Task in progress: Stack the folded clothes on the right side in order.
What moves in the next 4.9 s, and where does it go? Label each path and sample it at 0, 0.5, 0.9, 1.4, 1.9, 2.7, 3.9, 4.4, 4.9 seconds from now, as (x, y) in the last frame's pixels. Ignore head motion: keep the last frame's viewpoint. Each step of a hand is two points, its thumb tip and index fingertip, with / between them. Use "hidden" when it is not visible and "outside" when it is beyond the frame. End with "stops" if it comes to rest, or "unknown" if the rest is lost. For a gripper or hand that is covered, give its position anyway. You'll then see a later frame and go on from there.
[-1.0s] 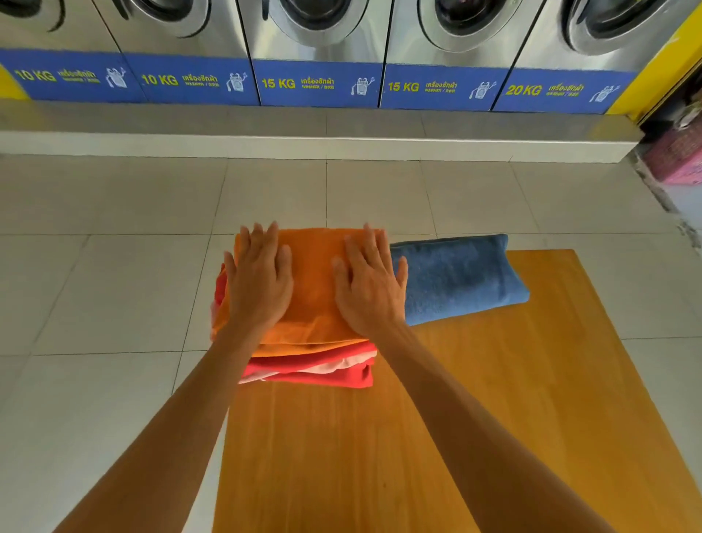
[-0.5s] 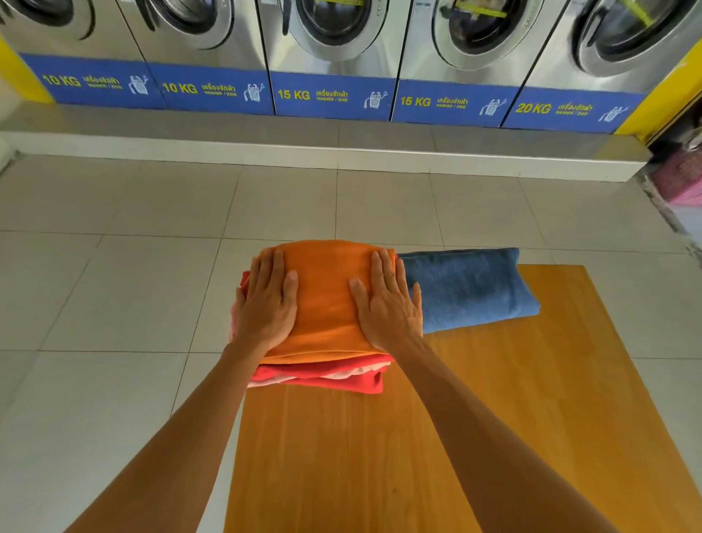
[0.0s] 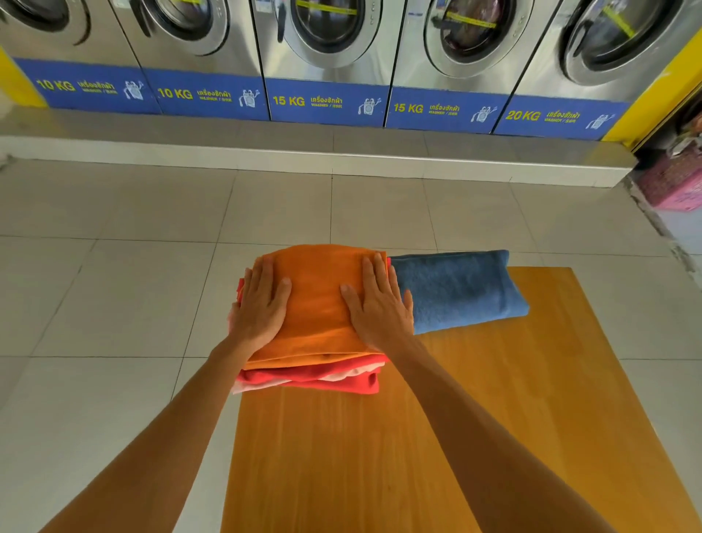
left hand: (286, 279)/(264, 255) (233, 302)/(270, 305) (255, 295)/(228, 286) (371, 278)/(367, 258) (369, 285)/(361, 260) (384, 258)/(382, 245) (257, 327)/(250, 338) (260, 279)/(253, 293) (301, 266)/(295, 244)
right hand: (347, 280)/(370, 255) (372, 272)/(364, 295) (397, 279)/(389, 302) (378, 310)/(375, 328) (377, 243)/(383, 271) (380, 331)/(392, 356) (290, 335)/(319, 255) (312, 286)/(327, 252) (307, 332)/(326, 284)

